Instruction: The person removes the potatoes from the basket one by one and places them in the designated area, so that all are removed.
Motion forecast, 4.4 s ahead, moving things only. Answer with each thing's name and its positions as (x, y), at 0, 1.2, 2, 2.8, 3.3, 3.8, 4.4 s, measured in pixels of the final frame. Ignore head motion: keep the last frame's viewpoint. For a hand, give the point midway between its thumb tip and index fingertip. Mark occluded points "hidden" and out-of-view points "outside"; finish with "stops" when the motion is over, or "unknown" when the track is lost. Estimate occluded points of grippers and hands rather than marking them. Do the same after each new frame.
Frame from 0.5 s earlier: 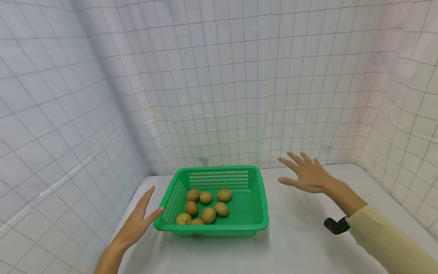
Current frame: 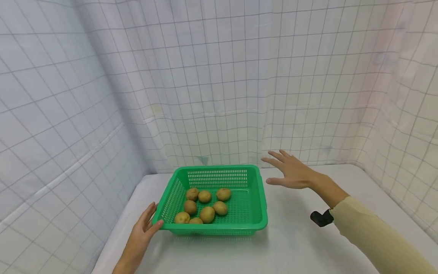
right hand: (257, 169) (228, 175) (217, 180) (210, 191) (215, 198) (212, 196) (211, 191)

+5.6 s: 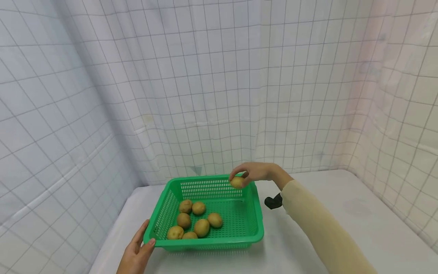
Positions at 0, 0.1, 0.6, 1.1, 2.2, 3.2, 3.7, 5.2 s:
yellow oval potato: (237, 183) (240, 181) (260, 179) (276, 180) (289, 193) stops
right hand: (229, 184) (231, 183) (249, 180) (266, 180) (279, 194) (275, 187) (267, 185) (238, 181)

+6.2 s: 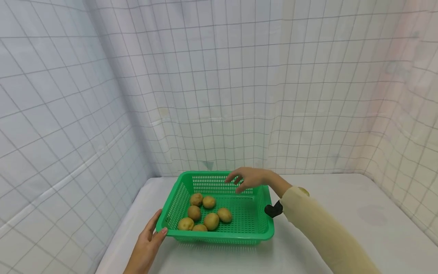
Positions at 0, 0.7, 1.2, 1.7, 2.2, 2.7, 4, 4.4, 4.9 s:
yellow oval potato: (224, 215) (224, 215) (225, 215) (225, 212) (227, 205) (232, 200) (250, 188) (255, 185) (263, 184)
right hand: (222, 188) (213, 205) (214, 215) (215, 214) (216, 206) (221, 201) (240, 189) (245, 187) (252, 185)

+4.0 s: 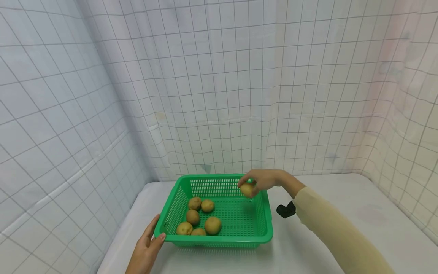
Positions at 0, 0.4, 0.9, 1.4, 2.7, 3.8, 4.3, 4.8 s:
yellow oval potato: (248, 190) (253, 188) (261, 187) (273, 185) (309, 186) (317, 198) stops
right hand: (238, 191) (243, 189) (250, 187) (263, 186) (298, 188) (306, 196) (306, 195) (308, 188)

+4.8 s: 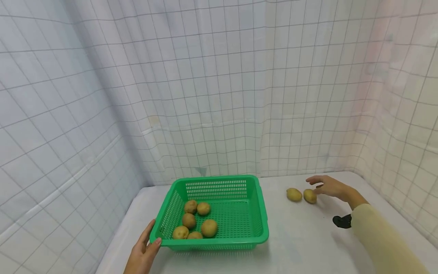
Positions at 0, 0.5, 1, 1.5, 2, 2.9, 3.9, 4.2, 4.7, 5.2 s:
right hand: (302, 187) (289, 183) (275, 184) (263, 181) (254, 181) (235, 183) (209, 196) (204, 201) (199, 210) (199, 220)

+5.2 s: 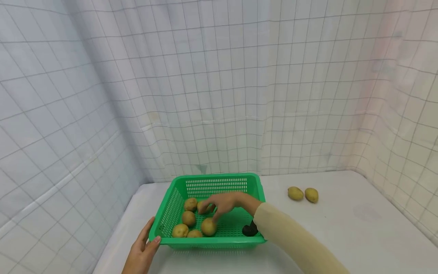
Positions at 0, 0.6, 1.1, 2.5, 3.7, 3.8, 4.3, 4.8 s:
large round yellow potato: (209, 227) (209, 227) (209, 222) (214, 206) (235, 200) (238, 199) (245, 195) (252, 192)
right hand: (198, 218) (199, 229) (199, 224) (204, 209) (226, 202) (227, 201) (235, 197) (242, 194)

